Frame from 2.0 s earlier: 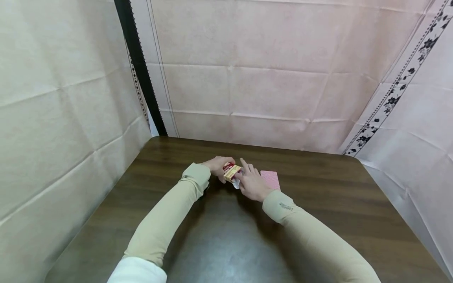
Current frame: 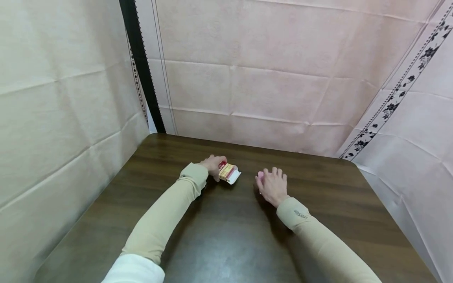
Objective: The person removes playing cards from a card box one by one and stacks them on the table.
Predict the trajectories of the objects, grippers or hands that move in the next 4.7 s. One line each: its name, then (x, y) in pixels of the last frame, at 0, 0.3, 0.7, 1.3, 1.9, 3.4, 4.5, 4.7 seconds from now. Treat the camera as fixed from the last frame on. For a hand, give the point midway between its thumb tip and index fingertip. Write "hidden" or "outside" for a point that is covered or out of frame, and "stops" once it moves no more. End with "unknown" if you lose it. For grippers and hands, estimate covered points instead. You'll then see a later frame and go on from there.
pink-backed playing card: hidden hidden hidden (232, 178) (233, 174) (265, 177) (270, 181) (270, 181)
right hand: (256, 176) (236, 177) (232, 181) (231, 178) (230, 181) (263, 179) (234, 179) (234, 178)

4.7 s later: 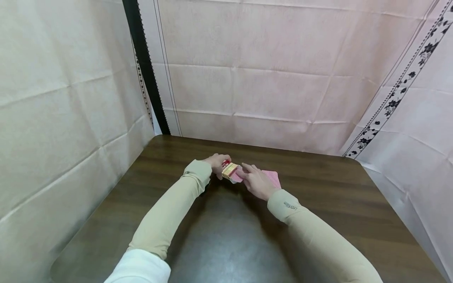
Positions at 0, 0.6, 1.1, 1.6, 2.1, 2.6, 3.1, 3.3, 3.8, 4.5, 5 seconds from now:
pink-backed playing card: (236, 175) (238, 175) (263, 169) (267, 176) (272, 178) (272, 178) (272, 178) (272, 178) hidden hidden hidden
pink-backed playing card: hidden hidden hidden hidden hidden hidden (237, 174) (235, 175) (257, 171) (266, 175) (271, 179)
right hand: (237, 176) (240, 180) (261, 172) (265, 176) (242, 172) (233, 177) (230, 178) (234, 181) (256, 173) (264, 175) (238, 175)

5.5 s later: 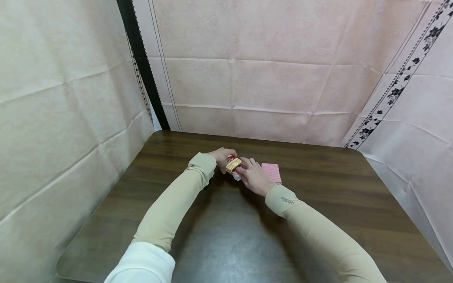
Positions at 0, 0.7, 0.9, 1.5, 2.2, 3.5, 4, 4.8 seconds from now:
pink-backed playing card: hidden (236, 170) (237, 169) (264, 164) (266, 169) (271, 173) (271, 173) hidden
pink-backed playing card: hidden hidden hidden hidden hidden hidden (235, 168) (254, 166)
left hand: (229, 165) (226, 162) (224, 162) (221, 163) (221, 163) (225, 165) (221, 163) (220, 163)
right hand: (236, 173) (231, 175) (237, 175) (261, 168) (263, 170) (232, 172) (234, 175) (253, 170)

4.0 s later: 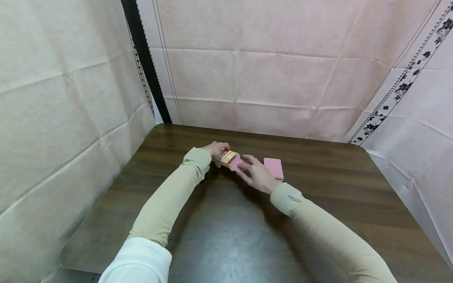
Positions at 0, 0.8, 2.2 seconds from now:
red and yellow card box: (228, 156) (228, 157) (236, 166)
pink-backed playing card: (237, 164) (256, 162) (269, 165)
left hand: (223, 158) (221, 158) (235, 161)
right hand: (236, 170) (255, 166) (268, 168)

